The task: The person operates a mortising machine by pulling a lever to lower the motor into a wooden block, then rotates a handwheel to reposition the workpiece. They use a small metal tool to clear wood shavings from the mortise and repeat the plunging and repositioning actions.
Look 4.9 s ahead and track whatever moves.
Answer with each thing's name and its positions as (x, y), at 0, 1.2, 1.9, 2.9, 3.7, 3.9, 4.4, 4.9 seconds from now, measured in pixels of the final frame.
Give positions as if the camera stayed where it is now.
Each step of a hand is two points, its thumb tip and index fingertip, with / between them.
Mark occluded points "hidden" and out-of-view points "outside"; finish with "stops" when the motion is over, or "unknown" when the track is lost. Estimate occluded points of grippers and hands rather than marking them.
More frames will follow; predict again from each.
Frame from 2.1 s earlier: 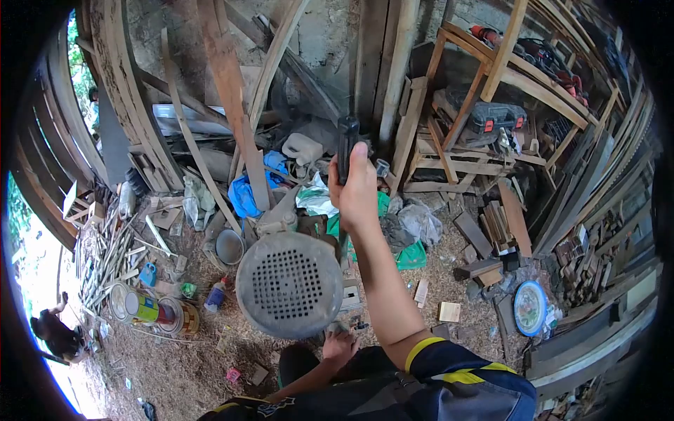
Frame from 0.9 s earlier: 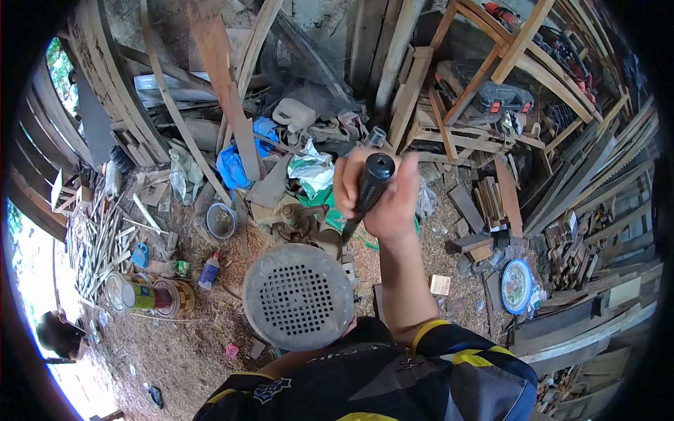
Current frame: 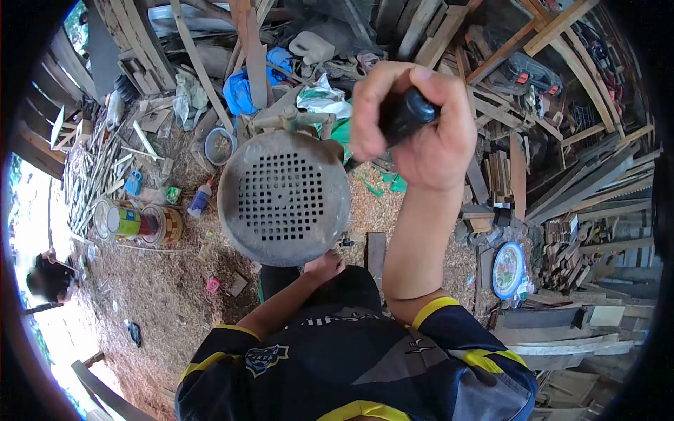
long green lever with black grip: (384, 135) (357, 328) (352, 321) (356, 205) (357, 143) (358, 140) (360, 133) (362, 129)
gray vented motor head: (284, 197) (301, 355) (300, 263) (287, 338) (283, 257) (285, 249) (294, 154) (281, 183)
right hand: (422, 61)/(375, 122) (397, 345)/(366, 324) (380, 365)/(358, 336) (466, 118)/(393, 159) (377, 54)/(347, 69) (357, 114)/(339, 100) (346, 63)/(331, 59) (364, 109)/(351, 111)

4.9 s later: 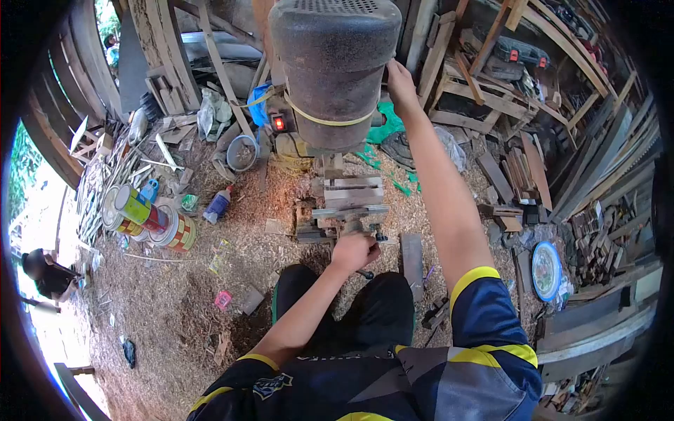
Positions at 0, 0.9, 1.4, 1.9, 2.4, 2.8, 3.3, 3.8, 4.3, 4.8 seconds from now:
long green lever with black grip: (388, 79) (371, 44) (375, 19) outside outside outside outside (427, 73) (423, 168) (417, 189)
gray vented motor head: (333, 68) (333, 68) outside outside outside outside (340, 25) (361, 74) (340, 103) (331, 107)
right hand: (387, 57)/(376, 66) (375, 30)/(363, 36) outside outside outside outside outside/(437, 24) (482, 2)/(453, 41) (474, 212)/(440, 218) (460, 265)/(430, 249)

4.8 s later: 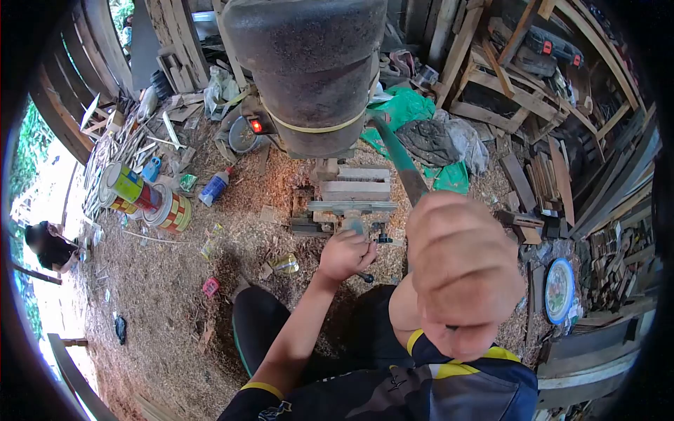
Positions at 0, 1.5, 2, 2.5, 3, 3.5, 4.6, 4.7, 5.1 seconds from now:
long green lever with black grip: (415, 184) (388, 236) (385, 230) (381, 227) (399, 262) (415, 247) outside (401, 14) (399, 34)
gray vented motor head: (309, 65) (315, 102) (302, 99) (308, 97) (317, 110) (280, 107) (256, 13) (270, 23) (318, 36)
left hand: (375, 245)/(362, 255) (346, 251)/(353, 254) (344, 253)/(352, 256) (356, 232)/(354, 242) (364, 236)/(357, 244) stops
right hand: (471, 353)/(426, 296) (372, 338)/(383, 330) (375, 316)/(382, 318) (365, 332)/(375, 319) (378, 336)/(382, 330) (409, 289)/(405, 298) outside outside outside

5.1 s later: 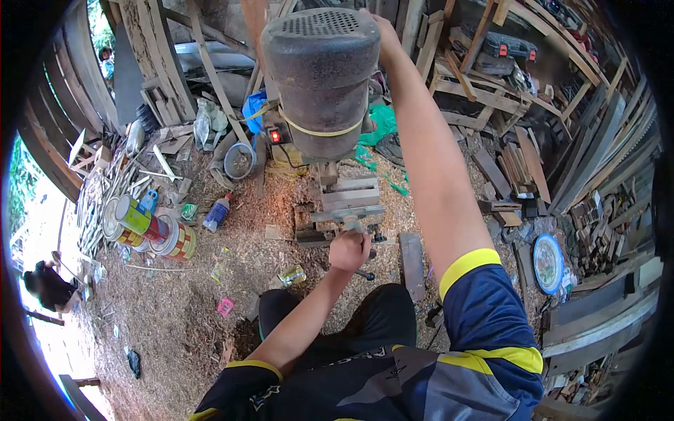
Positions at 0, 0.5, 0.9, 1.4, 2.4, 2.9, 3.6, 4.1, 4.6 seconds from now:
left hand: (366, 233)/(360, 243) (365, 232)/(358, 242) (367, 233)/(359, 244) (361, 229)/(357, 239) (357, 258)/(362, 250) (352, 251)/(355, 246) stops
right hand: (362, 10)/(352, 21) (350, 38)/(362, 47) (402, 158)/(395, 170) (366, 242)/(361, 239) (375, 247)/(374, 249) (356, 272)/(361, 272) stops

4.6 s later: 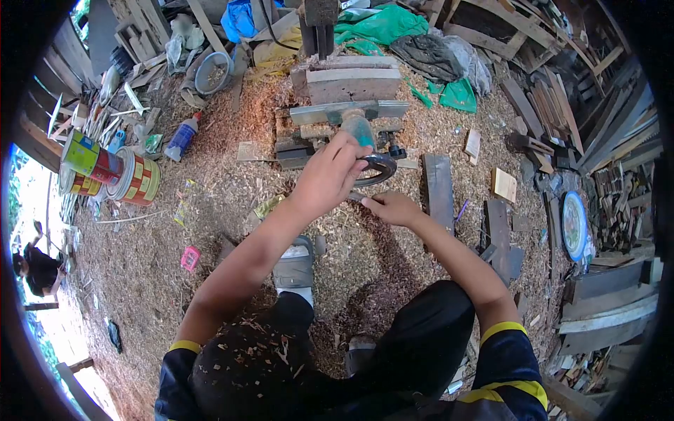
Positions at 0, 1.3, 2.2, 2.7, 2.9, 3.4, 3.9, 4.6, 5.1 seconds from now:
round metal handwheel: (365, 169) (364, 170) (359, 172) (359, 172) (359, 172) (359, 172) (359, 172) (359, 172) (369, 184)
short metal handle with black knob: (357, 197) (358, 197) (378, 203) stops
left hand: (361, 164)/(363, 151) (358, 163)/(362, 149) (300, 118)/(304, 90) (304, 85)/(314, 67) (302, 80)/(311, 65) (250, 102)/(257, 93) (289, 159)/(284, 169) (329, 200)/(316, 197) (420, 176)/(414, 163)
right hand: (361, 201)/(372, 210) (364, 202)/(376, 211) (387, 174)/(385, 193) (389, 173)/(387, 194) (389, 172)/(387, 193) (387, 163)/(390, 190) (389, 169)/(390, 192) (426, 135)/(422, 141) outside

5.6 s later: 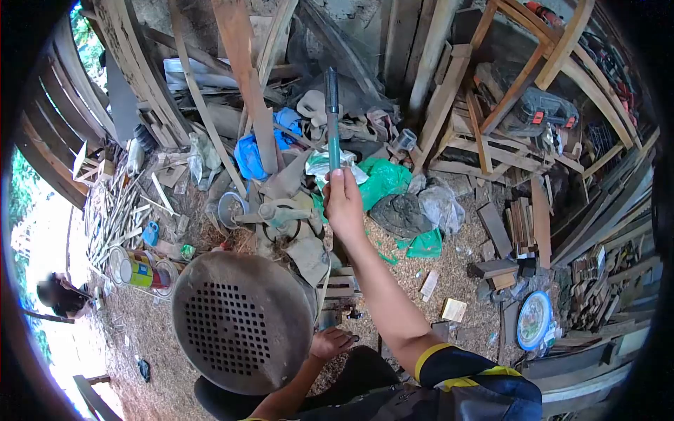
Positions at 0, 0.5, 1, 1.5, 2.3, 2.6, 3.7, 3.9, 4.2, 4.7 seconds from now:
long green lever with black grip: (334, 153) (334, 168) (334, 167) (336, 177) (335, 265) (326, 319) (338, 236) (339, 229) (340, 237) hidden
gray vented motor head: (244, 321) (244, 321) (244, 321) (243, 327) (247, 344) (248, 321) (265, 362) (268, 368) (274, 349) (273, 294)
slotted wooden block: (338, 283) (338, 283) (338, 283) (338, 283) (338, 283) (338, 283) (327, 293) (325, 295) stops
right hand: (335, 172)/(326, 182) (331, 102)/(321, 128) (332, 92)/(324, 131) (332, 58)/(321, 108) (329, 186)/(317, 212) (359, 308)/(320, 279) unknown

